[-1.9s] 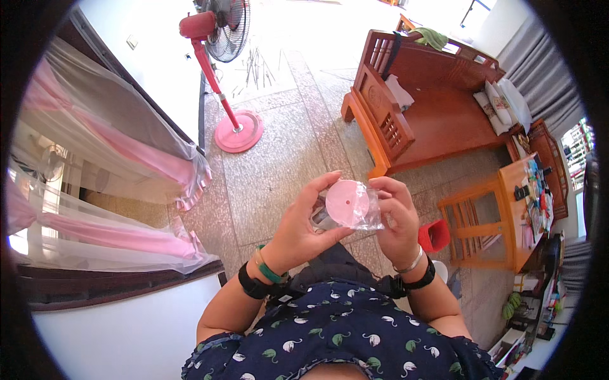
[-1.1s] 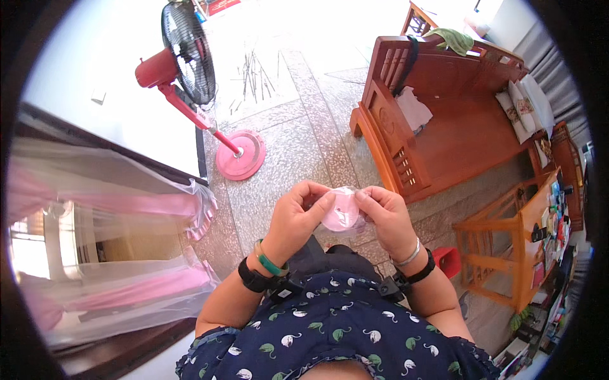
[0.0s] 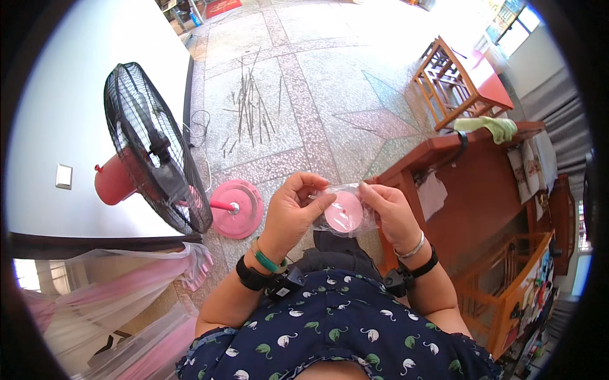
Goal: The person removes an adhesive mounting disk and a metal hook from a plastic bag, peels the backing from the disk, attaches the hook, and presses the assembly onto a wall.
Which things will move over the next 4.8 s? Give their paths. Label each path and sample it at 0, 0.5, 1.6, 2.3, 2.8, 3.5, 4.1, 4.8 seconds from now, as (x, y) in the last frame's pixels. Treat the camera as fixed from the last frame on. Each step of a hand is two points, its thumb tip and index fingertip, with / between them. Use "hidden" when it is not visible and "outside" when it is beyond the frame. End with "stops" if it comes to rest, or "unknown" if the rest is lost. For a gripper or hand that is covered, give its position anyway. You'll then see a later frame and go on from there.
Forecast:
pink round adhesive disk: (344, 212) (346, 90) hidden outside outside outside outside outside
clear plastic bag: (343, 210) (343, 86) outside outside outside outside outside outside
metal hook: hidden (326, 91) hidden hidden hidden hidden outside outside
left hand: (330, 197)/(324, 183) (321, 70)/(330, 78) outside outside outside outside outside outside
right hand: (367, 183)/(352, 197) (355, 71)/(348, 75) outside outside outside outside outside outside

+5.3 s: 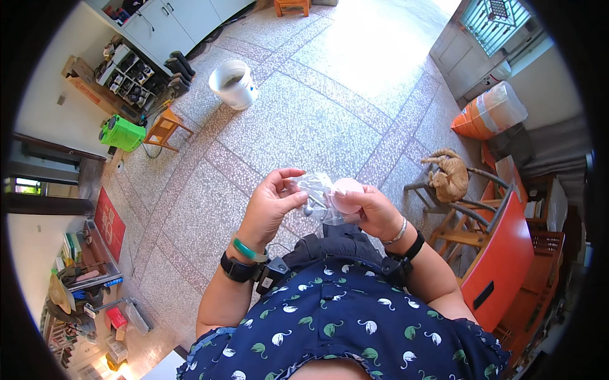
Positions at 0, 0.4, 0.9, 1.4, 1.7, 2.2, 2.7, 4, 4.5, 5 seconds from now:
pink round adhesive disk: (346, 195) (373, 128) (369, 113) (351, 104) (343, 101) (336, 99) (338, 96) (331, 102) (328, 107) (326, 105)
clear plastic bag: (321, 199) (341, 136) (353, 125) (328, 119) (320, 118) stops
metal hook: (315, 208) (334, 146) (343, 129) (314, 124) (307, 124) (307, 122) (309, 122) (315, 118) (316, 118) (307, 109)
left hand: (308, 195)/(303, 174) (323, 132)/(320, 117) (345, 103)/(345, 109) (316, 100)/(313, 111) (307, 101)/(307, 110) (310, 101)/(308, 105) (313, 99)/(309, 106) (316, 92)/(316, 95) (318, 90)/(318, 95) (336, 103)/(318, 87)
right hand: (344, 192)/(332, 194) (369, 122)/(357, 129) (365, 107)/(355, 115) (346, 96)/(336, 106) (342, 94)/(331, 103) (335, 91)/(328, 103) (332, 91)/(327, 101) (328, 93)/(324, 106) (326, 98)/(325, 111) (326, 95)/(324, 105)

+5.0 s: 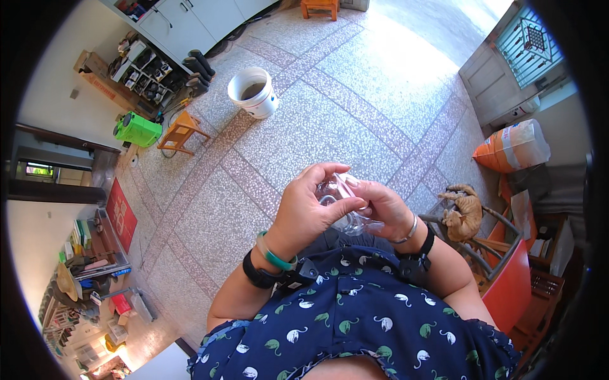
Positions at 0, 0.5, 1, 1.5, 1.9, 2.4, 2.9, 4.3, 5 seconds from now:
pink round adhesive disk: (350, 192) (352, 186) (355, 175) (343, 191) (343, 190) (348, 193) (354, 204) (348, 214) (343, 218)
clear plastic bag: (343, 213) (333, 202) (329, 198) (337, 211) (338, 216) (338, 214) (341, 223) (337, 232) (331, 236)
metal hook: (329, 202) (318, 198) (317, 195) (327, 193) (328, 195) (329, 195) hidden (329, 234) (325, 239)
left hand: (361, 204)/(344, 170) (344, 195)/(333, 157) (335, 191)/(323, 157) (349, 206)/(339, 164) (352, 210)/(342, 169) (354, 209)/(335, 167) (351, 206)/(342, 196) (342, 201)/(339, 206) (336, 205)/(332, 209)
right hand: (353, 180)/(348, 191) (360, 171)/(348, 181) (361, 167)/(349, 161) (345, 184)/(338, 198) (351, 180)/(344, 199) (353, 184)/(348, 201) (354, 192)/(350, 204) (349, 203)/(342, 212) (345, 202)/(336, 217)

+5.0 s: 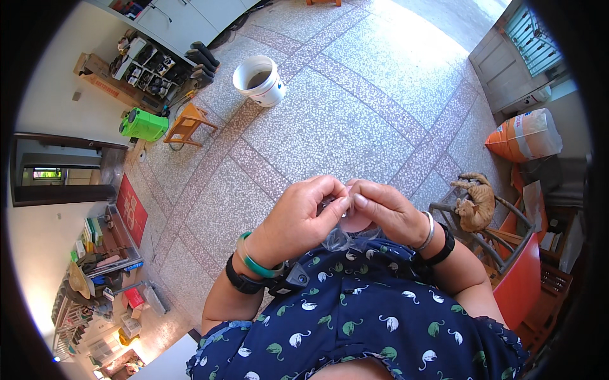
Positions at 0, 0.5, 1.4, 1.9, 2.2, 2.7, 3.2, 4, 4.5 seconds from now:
pink round adhesive disk: (355, 215) (354, 215) (353, 216) (351, 218) (349, 217) (335, 210) (321, 206) (317, 165) (370, 59)
clear plastic bag: (342, 235) (340, 235) (339, 235) (336, 236) (334, 237) (320, 230) (304, 225) (300, 181) (357, 68)
metal hook: (335, 237) (334, 237) (333, 238) (331, 239) (330, 240) (316, 232) (301, 227) (298, 182) (355, 69)
right hand: (357, 198)/(347, 213) (355, 198)/(347, 212) (354, 200)/(347, 211) (350, 203)/(347, 213) (348, 203)/(345, 214) (335, 196)/(330, 205) (320, 191)/(316, 201) (320, 149)/(314, 157) (368, 49)/(364, 57)

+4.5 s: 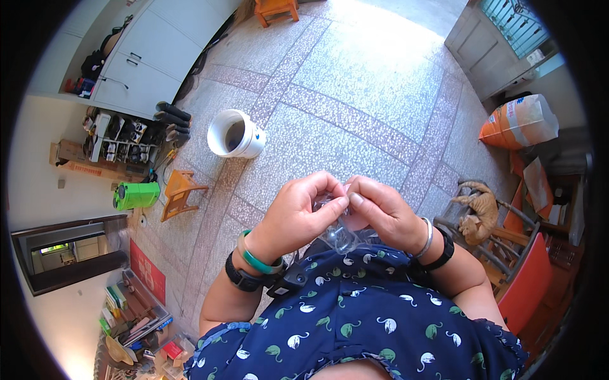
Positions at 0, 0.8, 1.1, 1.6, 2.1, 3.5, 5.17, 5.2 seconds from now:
pink round adhesive disk: (356, 215) (339, 34) (322, 6) outside outside outside outside outside
clear plastic bag: (342, 234) (330, 44) (309, 11) outside outside outside outside outside
metal hook: (339, 237) (327, 45) (307, 12) outside outside outside outside outside
left hand: (343, 203)/(341, 200) (330, 27)/(331, 31) (313, 0)/(314, 3) outside outside outside outside outside
right hand: (352, 199)/(348, 208) (338, 26)/(337, 34) outside/(317, 6) outside outside outside outside outside

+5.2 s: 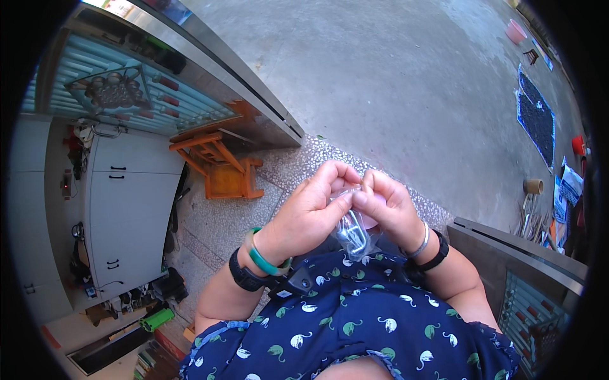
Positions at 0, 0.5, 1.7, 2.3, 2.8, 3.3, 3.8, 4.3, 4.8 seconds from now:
pink round adhesive disk: (368, 210) (387, 108) (309, 123) (286, 119) (299, 123) (308, 115) (318, 91) (335, 44) (291, 6)
clear plastic bag: (353, 230) (341, 159) (347, 155) (328, 145) (333, 156) (343, 144) (361, 109) (368, 54) outside
metal hook: (352, 235) (332, 160) (335, 164) (321, 157) (325, 164) (342, 141) (423, 73) (400, 51) outside
left hand: (355, 197)/(361, 178) (306, 131)/(311, 113) (320, 125)/(333, 128) (299, 120)/(304, 121) (309, 128)/(305, 126) (319, 119)/(318, 117) (332, 91)/(337, 94) (346, 42)/(349, 47) (298, 4)/(302, 8)
right hand: (361, 191)/(364, 201) (397, 96)/(398, 99) (372, 94)/(356, 90) (359, 143)/(340, 144) (339, 155)/(332, 160) (353, 139)/(347, 144) (429, 67)/(430, 70) (399, 49)/(383, 47) outside

